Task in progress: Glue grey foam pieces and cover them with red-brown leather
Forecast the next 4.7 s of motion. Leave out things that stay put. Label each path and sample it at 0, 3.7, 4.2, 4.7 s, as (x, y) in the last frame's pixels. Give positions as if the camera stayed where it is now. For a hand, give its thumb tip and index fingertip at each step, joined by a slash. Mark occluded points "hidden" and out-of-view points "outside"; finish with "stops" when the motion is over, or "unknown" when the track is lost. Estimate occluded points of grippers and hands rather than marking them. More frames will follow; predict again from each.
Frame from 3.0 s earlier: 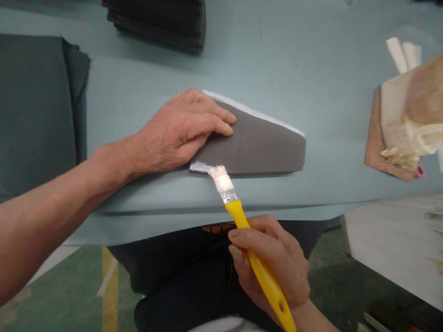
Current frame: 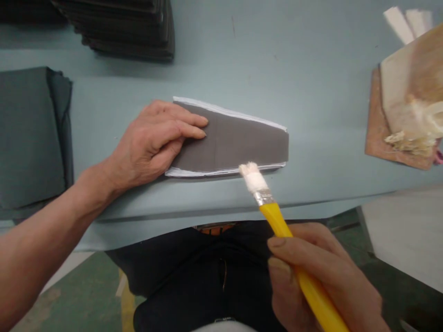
red-brown leather piece with grey backing: (24, 134) outside outside hidden
left hand: (186, 140)/(206, 142) (10, 187)/(33, 173) unknown

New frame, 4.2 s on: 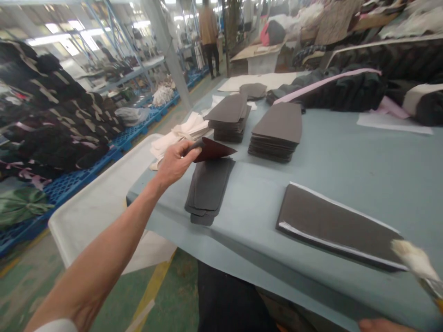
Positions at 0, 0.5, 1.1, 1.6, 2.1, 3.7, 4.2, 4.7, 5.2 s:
red-brown leather piece with grey backing: (211, 149) (275, 194) outside outside outside (353, 221) (349, 220) (352, 221) (355, 222)
left hand: (200, 150)/(198, 154) (283, 187)/(261, 188) unknown

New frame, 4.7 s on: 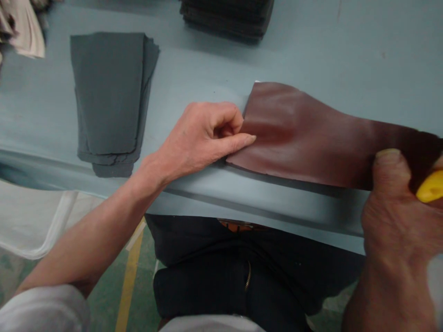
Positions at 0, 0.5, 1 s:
yellow-handled glue brush: hidden (437, 183) outside
red-brown leather piece with grey backing: (329, 143) (328, 144) (320, 141)

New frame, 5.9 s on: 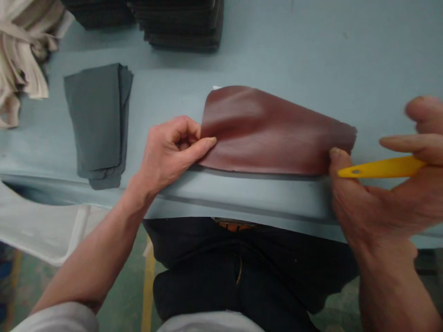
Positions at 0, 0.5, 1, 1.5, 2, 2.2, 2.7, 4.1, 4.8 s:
yellow-handled glue brush: (405, 166) (394, 171) (386, 175) (431, 140) (429, 138) (428, 137) (427, 138) (427, 132) (420, 133)
red-brown leather piece with grey backing: (273, 136) (253, 142) (258, 138) (256, 139) (280, 132) (296, 125) (278, 121) (284, 133) (284, 133)
left hand: (214, 141)/(199, 148) (213, 145)/(198, 150) (213, 142)/(201, 144) (210, 139)/(203, 130) (201, 129)/(203, 125) (227, 154)/(234, 146) (244, 158)/(236, 115) (249, 122)/(241, 83) (253, 126)/(246, 89)

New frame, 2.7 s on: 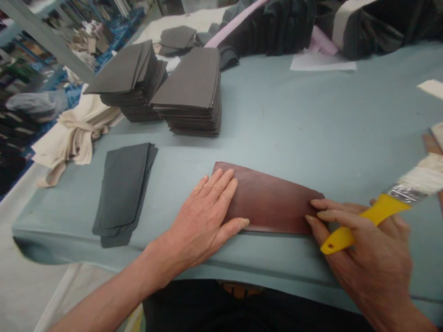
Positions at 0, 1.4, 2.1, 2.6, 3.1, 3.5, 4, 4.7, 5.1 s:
yellow-handled glue brush: (379, 211) (377, 206) (374, 205) (274, 175) (308, 181) (343, 194) (332, 195) (355, 200) (377, 210)
red-brown leather piece with grey backing: (264, 201) (270, 210) (270, 210) (270, 210) (270, 210) (270, 210) (270, 210) (263, 207) (268, 206)
left hand: (245, 220)/(236, 181) (246, 186)/(238, 156) (250, 189)/(242, 160) (239, 187)/(243, 162) (245, 185)/(241, 160) (247, 186)/(242, 159) (290, 218)/(285, 181) (223, 190)/(221, 163) (210, 185)/(204, 171)
right hand: (308, 215)/(318, 216) (312, 211)/(321, 218) (321, 211)/(323, 219) (246, 192)/(239, 191) (278, 198)/(271, 186) (304, 203)/(298, 194) (303, 209)/(294, 199) (312, 208)/(310, 201) (325, 210)/(330, 207)

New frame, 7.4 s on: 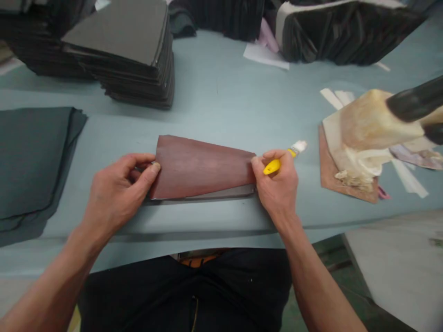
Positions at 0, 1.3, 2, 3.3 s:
yellow-handled glue brush: (285, 158) (287, 132) (287, 129) (262, 156)
red-brown leather piece with grey backing: (202, 168) (200, 162) (192, 148) hidden
left hand: (157, 168)/(155, 162) (146, 154)/(139, 138) (164, 135)/(158, 124) unknown
right hand: (255, 158)/(263, 159) (255, 138)/(264, 140) (255, 133)/(265, 136) (226, 165)/(231, 166)

